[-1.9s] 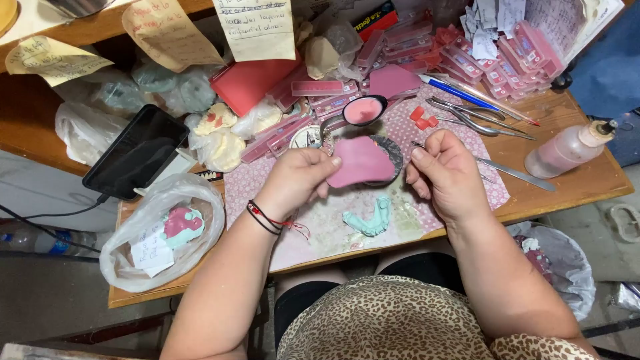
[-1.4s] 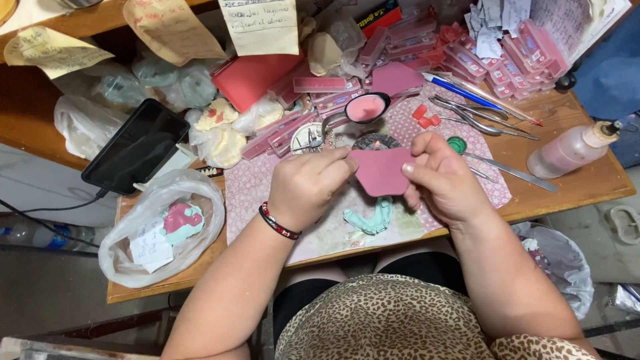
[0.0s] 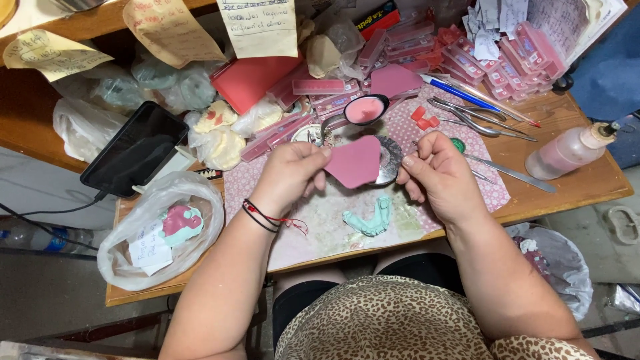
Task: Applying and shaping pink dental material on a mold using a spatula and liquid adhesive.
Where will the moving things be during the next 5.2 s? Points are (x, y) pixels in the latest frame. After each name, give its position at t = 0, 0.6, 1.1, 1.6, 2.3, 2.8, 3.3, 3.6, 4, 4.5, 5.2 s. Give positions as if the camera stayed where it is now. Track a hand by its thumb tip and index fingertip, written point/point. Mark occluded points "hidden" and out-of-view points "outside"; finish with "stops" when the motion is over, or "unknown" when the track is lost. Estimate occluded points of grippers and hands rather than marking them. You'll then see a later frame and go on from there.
pink wax sheet: (354, 162) (377, 158) (396, 145) (376, 165) (354, 158) (371, 159) (400, 144) (378, 163) (394, 148) (355, 169) (368, 161)
left hand: (327, 153)/(329, 167) (340, 166)/(342, 158) (347, 169)/(320, 167) (340, 159)/(313, 158) (334, 157)/(335, 171) (349, 167)/(346, 170) (343, 161)/(343, 155) (337, 158)/(325, 159) (334, 154)/(316, 159) (331, 154)/(334, 168) (340, 163)/(340, 158)
right hand: (405, 159)/(420, 154) (418, 153)/(417, 158) (418, 153)/(435, 149) (396, 171)/(413, 162) (412, 153)/(426, 154) (414, 154)/(421, 158) (425, 143)/(443, 139) (408, 158)/(425, 150) (420, 147)/(437, 144) (403, 162)/(417, 157) (414, 155)/(416, 155)

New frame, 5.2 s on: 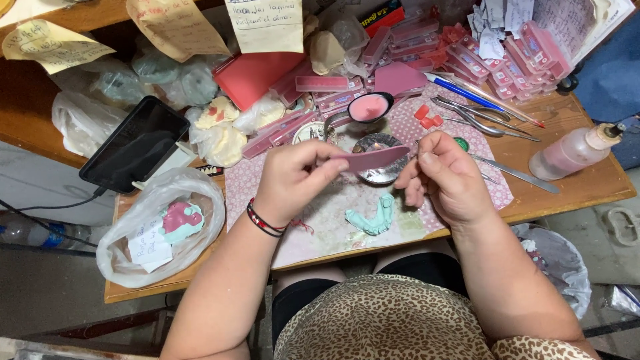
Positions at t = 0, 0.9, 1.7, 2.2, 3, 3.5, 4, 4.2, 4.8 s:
pink wax sheet: (374, 159) (398, 139) (358, 157) (376, 182) (383, 157) (374, 154) (390, 142) (372, 141) (378, 158)
left hand: (346, 161)/(346, 157) (342, 158)/(321, 161) (337, 154)/(339, 164) (353, 174)/(358, 166) (335, 150)/(341, 145) (342, 156)/(350, 147) (369, 159)/(359, 166) (350, 150)/(339, 161) (353, 165)/(350, 169)
right hand: (420, 154)/(422, 154) (423, 148)/(440, 146) (404, 161)/(418, 159) (423, 154)/(409, 152) (412, 151)/(430, 145) (392, 155)/(392, 152) (427, 146)/(426, 150) (410, 150)/(407, 151) (418, 168)/(414, 167)

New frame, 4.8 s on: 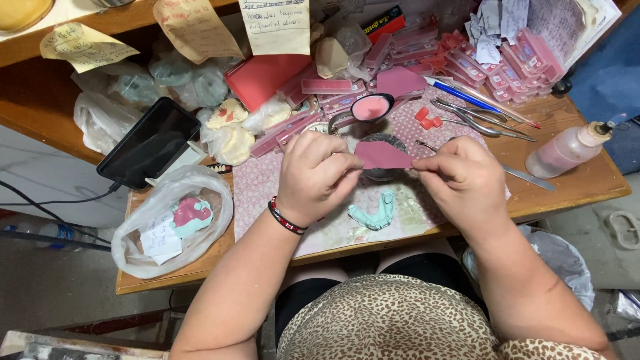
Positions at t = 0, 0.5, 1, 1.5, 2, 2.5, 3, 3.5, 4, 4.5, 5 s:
pink wax sheet: (382, 156) (389, 138) (371, 154) (374, 157) (371, 145) (392, 151) (390, 141) (368, 147) (385, 155) (375, 163) (377, 150)
left hand: (358, 161)/(355, 165) (364, 152)/(354, 162) (345, 153)/(346, 156) (347, 151)/(341, 142) (344, 141)/(349, 119) (369, 164)/(371, 160) (366, 151)/(354, 160) (345, 157)/(339, 151) (352, 157)/(354, 157) (348, 157)/(346, 143) (346, 158)/(357, 142)
right hand: (420, 166)/(416, 165) (425, 146)/(422, 146) (402, 166)/(401, 164) (399, 140)/(417, 129) (400, 147)/(402, 124) (429, 149)/(428, 145) (428, 143)/(427, 149) (402, 159)/(401, 161) (418, 157)/(419, 154) (402, 145)/(421, 139) (400, 152)/(400, 146)

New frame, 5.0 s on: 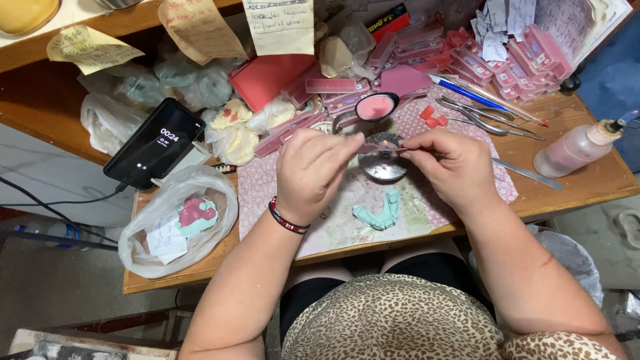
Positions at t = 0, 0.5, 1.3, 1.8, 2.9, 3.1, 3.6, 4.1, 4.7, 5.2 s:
pink wax sheet: (380, 149) (406, 147) (384, 205) (383, 215) (381, 214) (384, 213) (380, 210) (376, 223) (361, 214) (359, 213)
mint green dental mold: (378, 216) (378, 216) hidden hidden hidden hidden (382, 218) (376, 228) (360, 219) (358, 217)
flat metal spatula tool: (522, 171) (522, 171) (522, 171) (522, 171) (522, 171) (522, 171) (522, 171) (522, 171) (522, 171) (497, 164)
left hand: (349, 158)/(361, 141) (371, 158)/(376, 157) (349, 205)/(348, 201) (357, 211)/(356, 210) (353, 215)/(345, 204) (378, 236)/(355, 212) (391, 238)/(372, 224) (362, 238)/(362, 231) (334, 207)/(343, 198) (390, 251)/(333, 196)
right hand: (404, 151)/(404, 145) (450, 137)/(443, 136) (414, 187)/(419, 173) (399, 188)/(400, 179) (414, 183)/(410, 177) (416, 187)/(412, 184) (417, 201)/(413, 196) (403, 228)/(417, 218) (391, 245)/(402, 240) (527, 184)/(527, 181)

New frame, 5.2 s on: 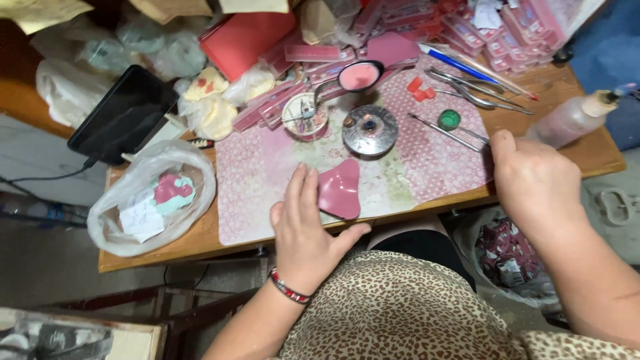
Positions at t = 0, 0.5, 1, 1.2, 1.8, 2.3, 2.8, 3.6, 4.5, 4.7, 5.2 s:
flat metal spatula tool: (481, 139) (500, 124) (434, 200) (382, 216) (372, 216) (370, 214) (375, 217) (385, 218) (377, 215) (392, 219) (484, 127)
left hand: (370, 229)/(311, 173) (330, 217)/(307, 160) (320, 186)/(305, 151) (330, 185)/(319, 150) (326, 186)/(317, 148) (328, 185)/(321, 149) (332, 184)/(321, 155) (326, 183)/(314, 154) (326, 182)/(316, 155) (324, 183)/(317, 156) (323, 187)/(321, 155)
right hand: (510, 161)/(511, 158) (510, 156)/(492, 139) (436, 199)/(412, 192) (369, 216)/(380, 215) (363, 212)/(369, 218) (362, 212)/(369, 218) (364, 218)/(378, 224) (369, 213)/(379, 218) (367, 215)/(378, 220) (385, 222)/(393, 226) (479, 148)/(488, 115)

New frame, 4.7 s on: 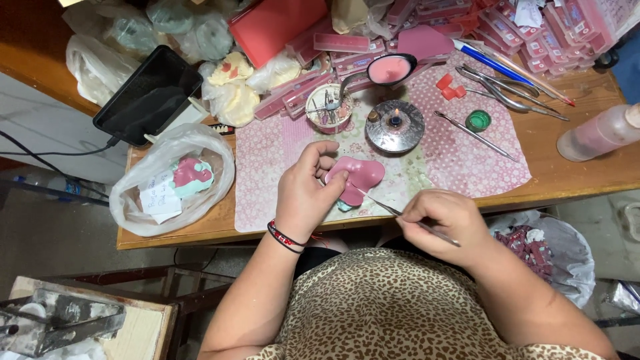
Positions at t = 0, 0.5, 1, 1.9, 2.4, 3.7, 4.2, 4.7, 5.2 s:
pink wax sheet: (354, 178) (353, 180) (353, 186) (381, 222) (398, 233) (371, 207) (369, 204) (364, 207) (371, 204)
mint green dental mold: (348, 196) (347, 197) (349, 201) (383, 205) (384, 217) (398, 226) (397, 219) (393, 215) (386, 218)
flat metal spatula tool: (410, 218) (514, 130) (512, 138) stops
left hand: (341, 176)/(335, 149) (339, 180)/(339, 148) (341, 187)/(335, 156) (364, 219)/(369, 181) (370, 224)/(382, 212) (375, 235)/(370, 222) (368, 235)/(367, 216) (368, 240)/(364, 212) (372, 238)/(365, 212)
right hand: (400, 220)/(408, 225) (505, 151)/(517, 117) (463, 152)/(460, 152) (385, 213)/(384, 194) (396, 231)/(388, 216) (388, 248)/(381, 212) (386, 241)/(385, 211) (383, 235)/(376, 214) (386, 240)/(381, 217)

